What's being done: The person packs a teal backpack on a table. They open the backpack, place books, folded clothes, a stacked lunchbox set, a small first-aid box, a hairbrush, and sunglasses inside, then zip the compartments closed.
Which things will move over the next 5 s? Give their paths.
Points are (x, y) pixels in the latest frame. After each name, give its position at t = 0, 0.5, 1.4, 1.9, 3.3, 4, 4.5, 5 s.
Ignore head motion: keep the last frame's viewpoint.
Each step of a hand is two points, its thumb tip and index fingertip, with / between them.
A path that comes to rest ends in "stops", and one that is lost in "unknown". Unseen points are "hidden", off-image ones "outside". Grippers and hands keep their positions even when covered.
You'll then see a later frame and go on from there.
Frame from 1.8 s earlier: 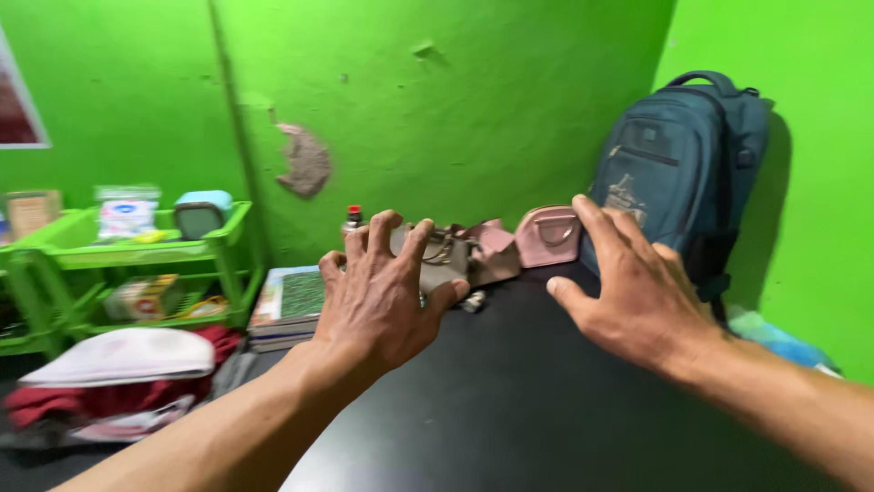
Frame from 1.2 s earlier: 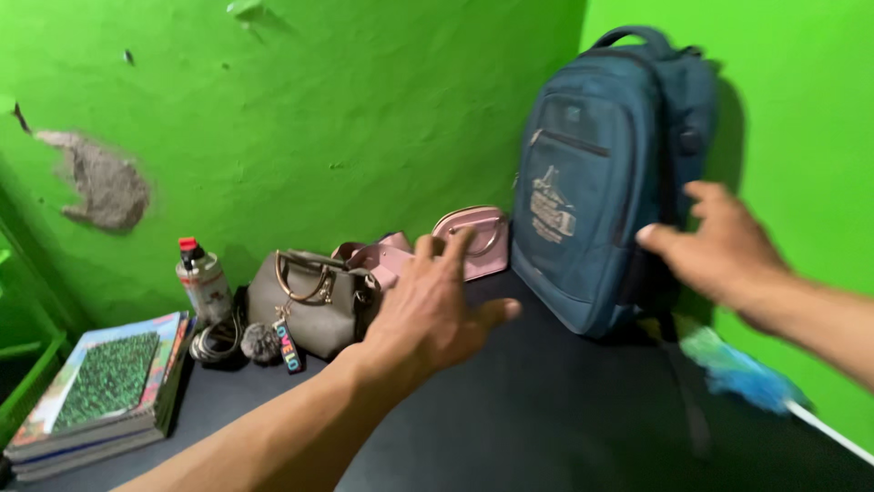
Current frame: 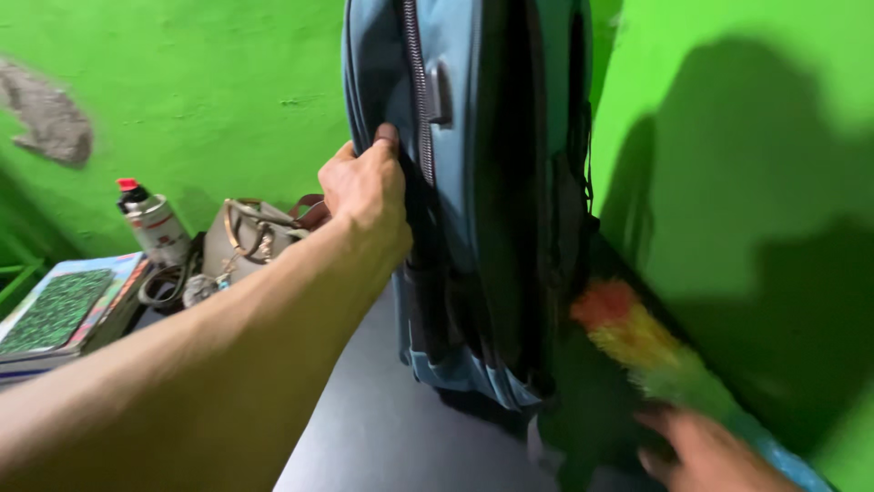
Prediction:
teal backpack: (471, 184) (513, 207) outside outside outside outside outside outside
left hand: (388, 126)/(393, 152) (428, 155)/(424, 169) outside outside outside outside outside unknown
right hand: (625, 449)/(618, 394) (690, 433)/(706, 390) outside/(11, 358) outside outside outside unknown

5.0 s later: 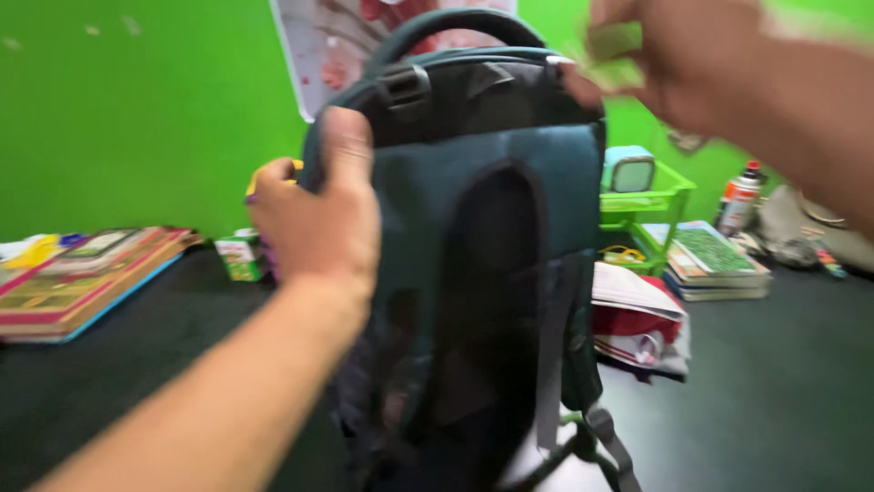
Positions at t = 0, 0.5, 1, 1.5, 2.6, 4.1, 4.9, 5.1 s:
teal backpack: (464, 260) (468, 258) (484, 262) (455, 270) (339, 283) (182, 248) outside outside
left hand: (363, 120)/(290, 151) (403, 189)/(280, 228) outside/(308, 108) (355, 97)/(361, 131) (270, 179)/(240, 133) (82, 123)/(55, 99) outside outside
right hand: (570, 59)/(561, 75) (562, 171)/(562, 182) (631, 54)/(566, 107) (609, 89)/(619, 118) (403, 378)/(414, 358) (222, 67)/(243, 77) (117, 352)/(115, 363) (25, 301)/(88, 292)

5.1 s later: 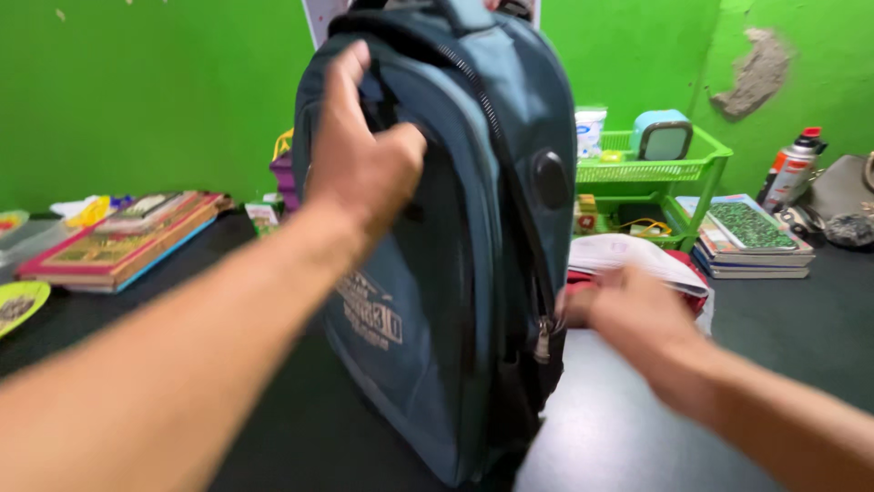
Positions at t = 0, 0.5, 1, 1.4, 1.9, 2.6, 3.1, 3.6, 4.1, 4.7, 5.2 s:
teal backpack: (437, 246) (410, 222) (381, 206) (346, 204) (324, 216) (269, 230) (257, 225) (168, 247) (31, 311) (47, 314) (52, 337)
left hand: (414, 118)/(380, 49) (266, 148)/(216, 113) (222, 133)/(216, 134) (208, 134)/(186, 154) (194, 151)/(226, 167) (132, 183)/(169, 184) (73, 156)/(75, 160) outside (83, 285)/(97, 242) outside/(36, 317) outside
right hand: (558, 287)/(585, 278) (483, 117)/(464, 73) (241, 171)/(287, 152) (340, 168)/(351, 163) (214, 270)/(246, 260) (257, 116)/(268, 122) (276, 312)/(280, 318) (34, 301)/(103, 303) (42, 305)/(100, 296) (149, 364)/(154, 324) (185, 394)/(175, 366)

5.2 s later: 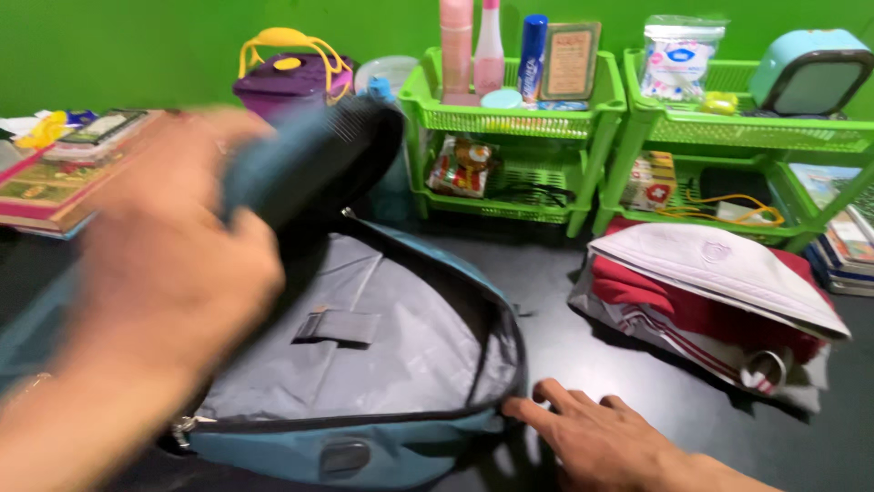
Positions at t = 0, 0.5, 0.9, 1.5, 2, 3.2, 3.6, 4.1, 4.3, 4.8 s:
teal backpack: (294, 328) (301, 307) (408, 312) stops
thin books with green patterned notebook on top: (844, 205) (844, 205) (844, 205) outside outside outside stops
blue and green Indonesia Malaysia Singapura book: hidden hidden hidden hidden (864, 211) outside (835, 214) (870, 300) outside outside
left hand: (267, 219)/(286, 141) (445, 368)/(489, 286) (862, 344)/(820, 307) (873, 276)/(802, 247) outside/(852, 302) (769, 257)/(750, 271) (793, 232)/(772, 236) (853, 360)/(793, 350) outside/(848, 410) (690, 328)/(658, 286)
right hand: (565, 471)/(509, 407) (599, 461)/(541, 423) outside outside outside outside outside/(873, 249) outside outside outside

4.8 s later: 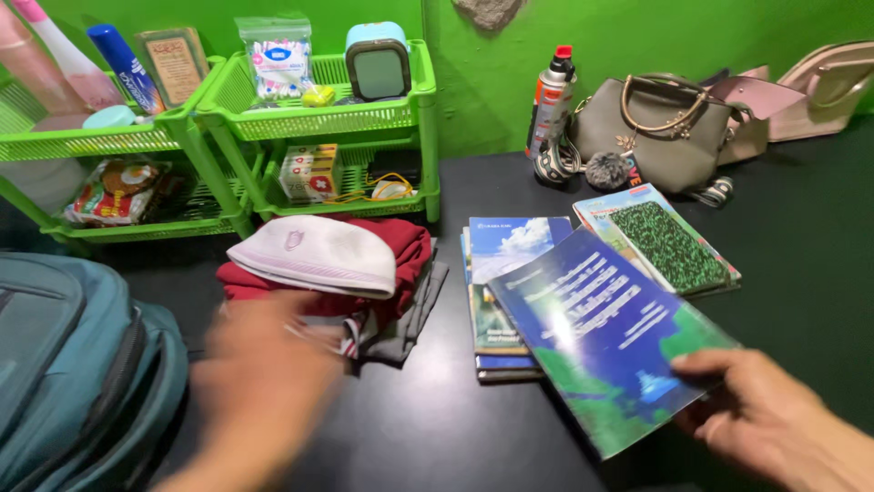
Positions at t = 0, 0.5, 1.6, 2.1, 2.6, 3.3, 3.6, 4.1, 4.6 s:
teal backpack: (75, 376) outside outside outside outside (154, 365) (154, 365) outside outside
blue and green Indonesia Malaysia Singapura book: (610, 335) (476, 288) (274, 412) (115, 361) hidden hidden hidden hidden hidden
Klimatologi Dasar book: (508, 273) (508, 273) (508, 273) (508, 273) (508, 273) (527, 307) (542, 326) (337, 298) (205, 344)
left hand: (318, 338)/(290, 301) (110, 384)/(96, 362) outside outside (272, 365)/(277, 336) (507, 345)/(484, 356) (489, 361)/(481, 385) (14, 299)/(24, 252) outside
right hand: (674, 357)/(674, 352) (572, 282)/(558, 262) (341, 393)/(372, 362) (99, 328)/(163, 285) (524, 323)/(525, 309) (596, 359)/(618, 353) (593, 347)/(579, 338) (398, 313)/(391, 302) (265, 323)/(270, 313)

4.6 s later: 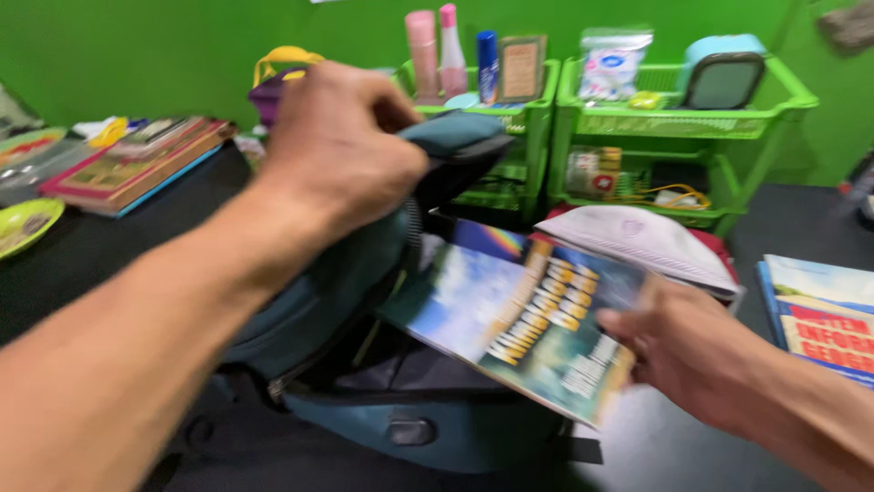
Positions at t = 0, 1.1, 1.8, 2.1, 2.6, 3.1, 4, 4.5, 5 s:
teal backpack: (355, 314) (505, 316) (388, 292) (366, 297) (330, 271) (354, 287) (531, 314) (473, 304) (377, 319)
Sistem Informasi Geografi book: (826, 321) (865, 358) (731, 328) (708, 351) (616, 322) hidden hidden hidden hidden
Erupsi Merapi book: hidden outside outside outside outside outside outside outside (555, 303)
left hand: (404, 150)/(417, 121) (854, 402)/(825, 401) (523, 350)/(493, 299) (532, 366)/(489, 337) (396, 134)/(383, 105) (505, 231)/(485, 204) outside (539, 332)/(517, 270) (402, 177)/(406, 137)
right hand: (593, 311)/(589, 302) outside (846, 341)/(811, 317) (802, 366)/(781, 346) (702, 333)/(682, 312) (586, 300)/(579, 287) outside outside (581, 315)/(563, 302)

